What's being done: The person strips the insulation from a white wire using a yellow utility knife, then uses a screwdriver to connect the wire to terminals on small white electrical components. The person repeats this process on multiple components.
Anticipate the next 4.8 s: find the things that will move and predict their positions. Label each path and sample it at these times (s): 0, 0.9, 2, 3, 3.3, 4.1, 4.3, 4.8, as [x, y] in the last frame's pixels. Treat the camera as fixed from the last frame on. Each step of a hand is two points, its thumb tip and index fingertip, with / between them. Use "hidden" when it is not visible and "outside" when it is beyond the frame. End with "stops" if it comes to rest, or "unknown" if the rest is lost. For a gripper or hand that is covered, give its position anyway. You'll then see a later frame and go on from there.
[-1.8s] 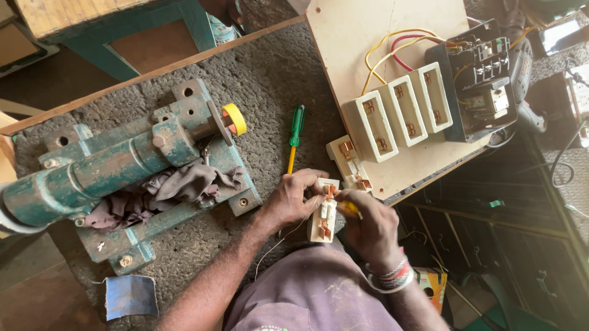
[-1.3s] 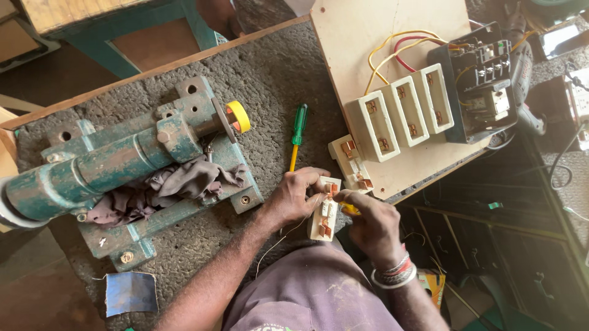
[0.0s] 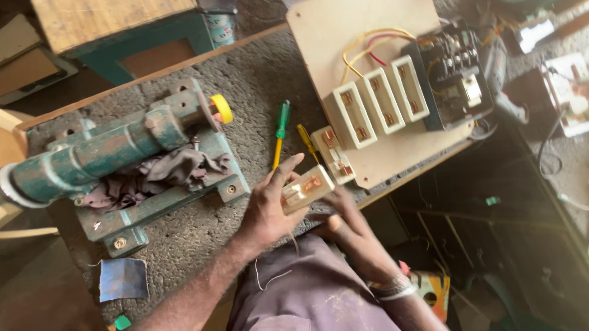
white porcelain fuse carrier: [306, 189] [339, 171] [322, 191] [242, 200] [247, 217] [228, 213] [211, 240] [249, 255]
white wire: [261, 283] [396, 236] [353, 195] [299, 224] [284, 232] [306, 187] [281, 158] [254, 147]
left hand: [306, 211]/[300, 159] [348, 173]/[332, 140] [316, 189]/[309, 146] [233, 203]/[205, 141] [230, 231]/[220, 164] [221, 227]/[205, 177] [211, 234]/[198, 196] [253, 258]/[234, 210]
right hand: [328, 216]/[332, 175] [374, 202]/[373, 193] [330, 199]/[334, 203] [282, 216]/[278, 206] [290, 199]/[289, 185] [333, 113]/[331, 128] [294, 24]/[295, 35] [227, 72]/[218, 69]

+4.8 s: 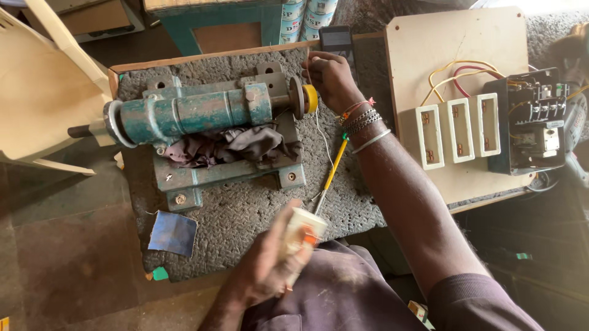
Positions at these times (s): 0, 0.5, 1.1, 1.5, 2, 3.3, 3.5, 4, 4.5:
white porcelain fuse carrier: [299, 241] [352, 219] [353, 204] [342, 177] [347, 183] stops
white porcelain fuse carrier: [405, 167] [405, 167] [410, 168] [413, 169] [395, 182] [373, 198] stops
small yellow screwdriver: [372, 152] [372, 152] [375, 145] [400, 191] [385, 194] [395, 186] stops
white wire: [324, 140] [330, 134] [330, 134] [330, 134] [330, 134] [330, 152] [334, 166] [348, 228] hidden
left hand: [308, 245]/[293, 193] [365, 218]/[350, 192] [359, 196]/[348, 162] [346, 170]/[341, 140] [345, 172]/[343, 153] [309, 176]/[298, 164] [315, 186]/[315, 174] [290, 248]/[297, 241] [315, 260]/[313, 222]
right hand: [316, 62]/[307, 56] [380, 154]/[376, 142] [380, 145]/[384, 134] [387, 194]/[412, 175] [379, 195]/[393, 187] [390, 183]/[403, 166] [362, 197]/[363, 180] [413, 179]/[394, 181] [377, 221]/[359, 225]

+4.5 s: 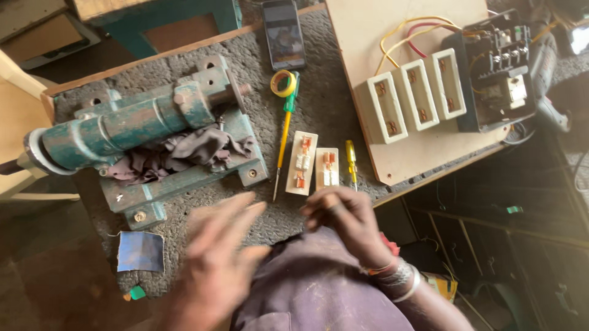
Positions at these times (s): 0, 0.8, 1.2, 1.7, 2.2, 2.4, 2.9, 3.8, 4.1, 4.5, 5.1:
white porcelain fuse carrier: [302, 163] [302, 163] [302, 163] [306, 156] [315, 118] stops
white porcelain fuse carrier: [328, 173] [328, 173] [328, 173] [332, 178] [330, 178] [329, 183] [321, 187] [324, 192] [322, 193] stops
left hand: [266, 248]/[256, 210] [331, 216]/[328, 205] [307, 197]/[304, 203] [320, 185]/[311, 177] [324, 137]/[309, 119] [308, 159]/[316, 152] [321, 195]/[317, 183] [325, 196]/[317, 180] [328, 206]/[316, 186] [325, 207]/[317, 186] [323, 205]/[316, 184]
right hand: [330, 198]/[314, 205] [338, 207]/[331, 207] [407, 172]/[390, 181] [333, 182]/[343, 155] [332, 187]/[339, 161] [330, 191]/[334, 166] [332, 190]/[333, 185] [333, 180]/[337, 179] [332, 182]/[333, 180] [330, 187]/[327, 185] [341, 205]/[326, 185]

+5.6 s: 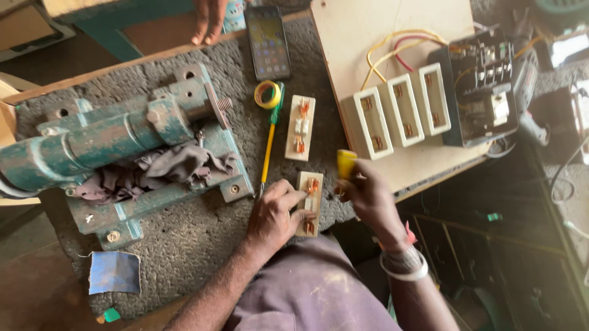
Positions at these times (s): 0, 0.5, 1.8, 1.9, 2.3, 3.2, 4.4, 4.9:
small yellow screwdriver: [345, 168] [349, 195] [357, 184] [360, 190] [344, 206] [342, 208] [340, 208] [328, 179]
right hand: [337, 185]/[340, 180] [340, 199]/[346, 186] [343, 181]/[355, 174] [345, 186]/[355, 180] [330, 201]/[341, 195] [335, 203]/[337, 200] [334, 206]/[334, 199] [323, 184]/[326, 168]

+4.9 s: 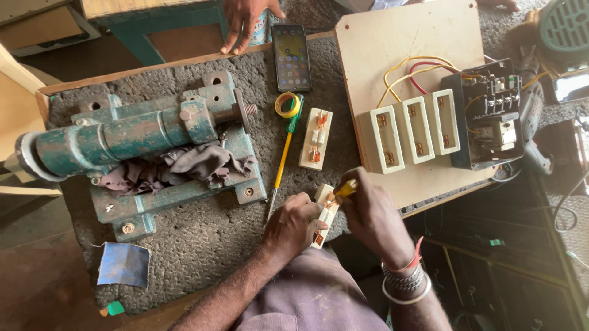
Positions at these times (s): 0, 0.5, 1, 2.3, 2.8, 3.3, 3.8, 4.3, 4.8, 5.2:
small yellow screwdriver: [344, 192] [356, 207] [349, 212] [345, 209] [344, 207] [366, 199] [382, 211] [361, 211] [363, 209] [361, 204]
left hand: [326, 223]/[319, 211] [325, 224]/[319, 209] [323, 225]/[319, 210] [332, 240]/[326, 228] [300, 254]/[305, 246] [303, 253]/[292, 242] [326, 229]/[325, 216] [328, 226]/[329, 206] [329, 227]/[325, 200] [335, 227]/[329, 201]
right hand: [342, 196]/[346, 181] [349, 206]/[355, 192] [351, 217]/[344, 204] [353, 211]/[337, 196] [355, 209]/[336, 194] [346, 211]/[350, 187] [379, 213]/[395, 201] [357, 212]/[367, 199] [354, 212]/[377, 195] [350, 210]/[375, 192]

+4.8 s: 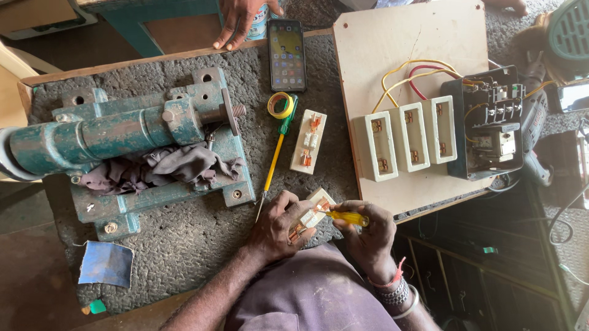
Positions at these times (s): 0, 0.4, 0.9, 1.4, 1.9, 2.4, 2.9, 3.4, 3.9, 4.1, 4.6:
small yellow screwdriver: [347, 217] [346, 211] [336, 206] [349, 214] [346, 218] [339, 221] [338, 214] [339, 217] [334, 220] [332, 216] [336, 225]
right hand: [339, 219]/[363, 204] [335, 217]/[361, 201] [319, 210]/[337, 194] [343, 216]/[360, 204] [344, 217]/[348, 210] [317, 221]/[342, 223] [326, 227]/[353, 212] [329, 211]/[355, 208] [327, 219]/[347, 218] stops

